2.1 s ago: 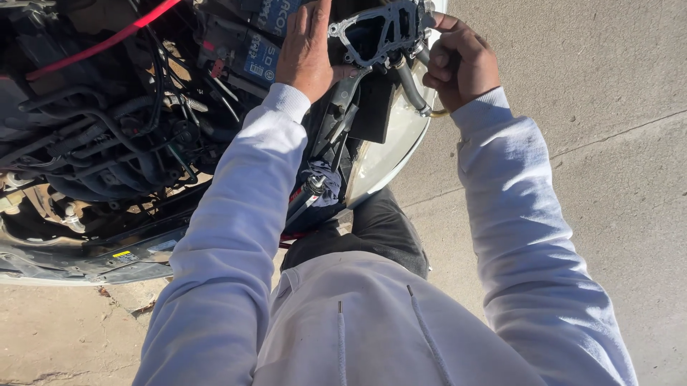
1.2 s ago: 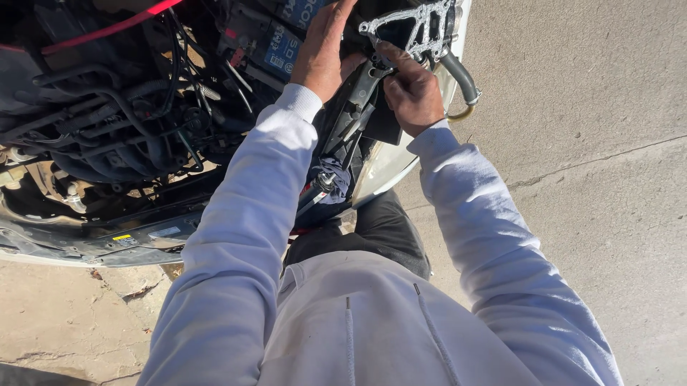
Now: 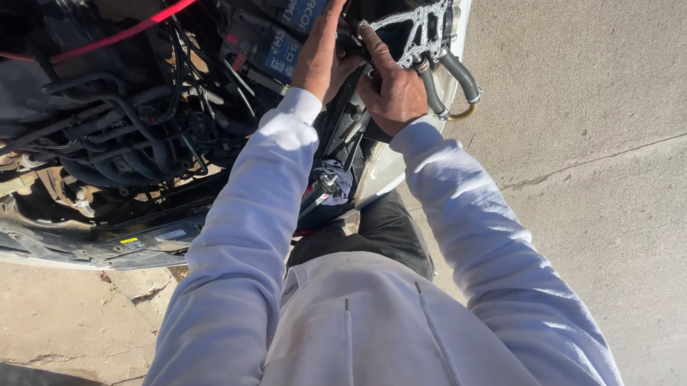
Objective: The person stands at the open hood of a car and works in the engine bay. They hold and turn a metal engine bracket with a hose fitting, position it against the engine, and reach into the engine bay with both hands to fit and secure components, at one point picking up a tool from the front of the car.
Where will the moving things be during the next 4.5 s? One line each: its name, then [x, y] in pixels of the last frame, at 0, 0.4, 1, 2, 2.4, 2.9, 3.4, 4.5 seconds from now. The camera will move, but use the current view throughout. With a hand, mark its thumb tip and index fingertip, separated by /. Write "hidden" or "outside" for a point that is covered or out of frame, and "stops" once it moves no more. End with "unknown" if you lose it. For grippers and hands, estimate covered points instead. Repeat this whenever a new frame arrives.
metal engine housing with black hoses: [414, 34] [414, 31] [415, 34] [416, 36] [409, 34] [408, 36] [412, 39] [409, 51]
left hand: [360, 58]/outside [356, 55]/outside [358, 58]/outside [360, 61]/outside [358, 62]/outside [356, 64]/outside [353, 59]/[336, 8] [306, 138]/[290, 95]
right hand: [365, 86]/[369, 26] [377, 85]/[369, 50] [389, 75]/[378, 28] [388, 82]/[376, 32] [394, 93]/[387, 49] [386, 101]/[374, 54] [409, 129]/[402, 92] [352, 191]/[338, 186]

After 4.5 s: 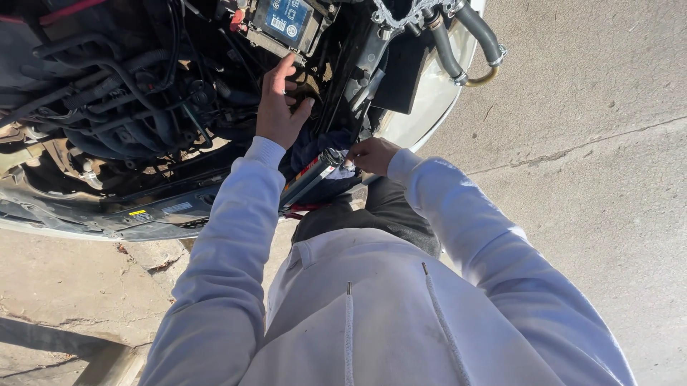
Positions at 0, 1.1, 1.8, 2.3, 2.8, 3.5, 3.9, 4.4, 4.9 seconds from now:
metal engine housing with black hoses: [421, 6] [421, 6] outside outside outside outside outside outside outside
left hand: [310, 104]/[292, 56] [353, 60]/outside [356, 33]/outside [354, 32]/outside [345, 29]/outside [344, 27]/outside [347, 31]/outside stops
right hand: [358, 162]/[343, 158] [478, 28]/outside [390, 47]/[371, 16] [392, 55]/[380, 7] [384, 57]/[364, 19] [399, 39]/[383, 14] [372, 19]/outside [376, 14]/outside outside

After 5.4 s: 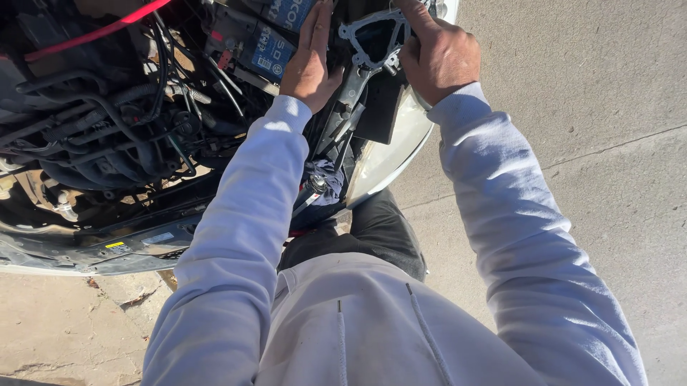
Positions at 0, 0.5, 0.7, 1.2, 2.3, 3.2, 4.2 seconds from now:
right hand: [417, 42]/outside [418, 53]/[401, 10] [444, 46]/outside [428, 49]/[411, 3] [456, 40]/outside [425, 87]/[421, 49] [388, 105]/[386, 65]

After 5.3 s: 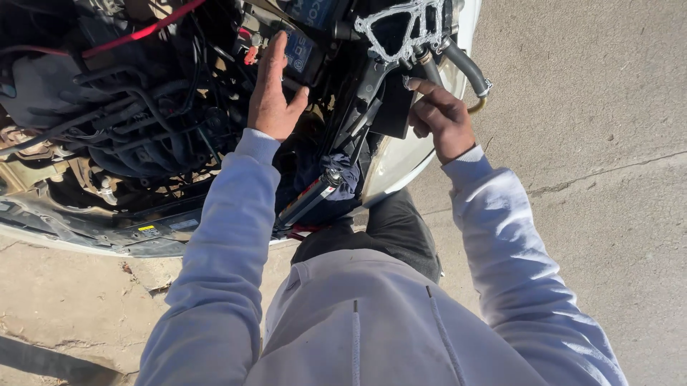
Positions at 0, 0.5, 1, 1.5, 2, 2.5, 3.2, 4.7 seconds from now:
left hand: [309, 86]/[280, 30] [301, 104]/[270, 59] [320, 62]/[300, 15] [314, 60]/[316, 24] [329, 60]/[328, 2] [329, 62]/[330, 8] [323, 65]/[318, 4] [323, 69]/[309, 4]
right hand: [420, 107]/[413, 93] [381, 58]/outside [365, 68]/[393, 8] [358, 77]/[344, 50] [387, 53]/[390, 17] [376, 51]/[381, 10] [393, 47]/[371, 21] [367, 19]/outside

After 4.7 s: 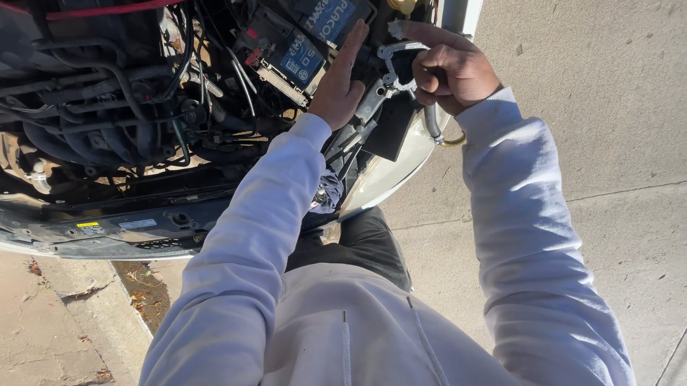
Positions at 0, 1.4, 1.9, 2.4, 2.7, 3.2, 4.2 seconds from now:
left hand: [354, 87]/[360, 23] [348, 83]/[354, 26] [243, 204]/[235, 184] [171, 186]/[169, 179] [170, 171]/[172, 177] [167, 168]/[167, 172] [164, 169]/[168, 167]
right hand: [426, 57]/[400, 29] [419, 94]/[404, 69] [349, 159]/[326, 138] [245, 104]/[232, 97] [233, 59]/[230, 58] [210, 42]/[203, 30] [218, 63]/[211, 59]

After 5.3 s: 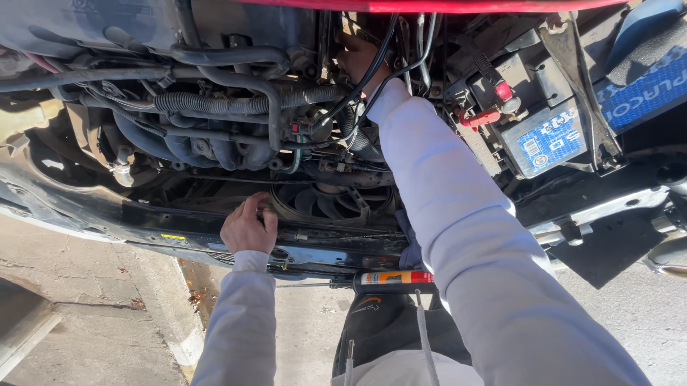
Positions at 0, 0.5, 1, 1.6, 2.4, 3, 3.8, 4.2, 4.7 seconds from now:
right hand: [341, 51]/[336, 33] [337, 72]/[329, 71] [345, 50]/[334, 43] [340, 55]/[330, 50] [343, 68]/[327, 51] [342, 67]/[327, 56] [320, 81]/[313, 78] [328, 68]/[321, 50] [333, 63]/[330, 55]

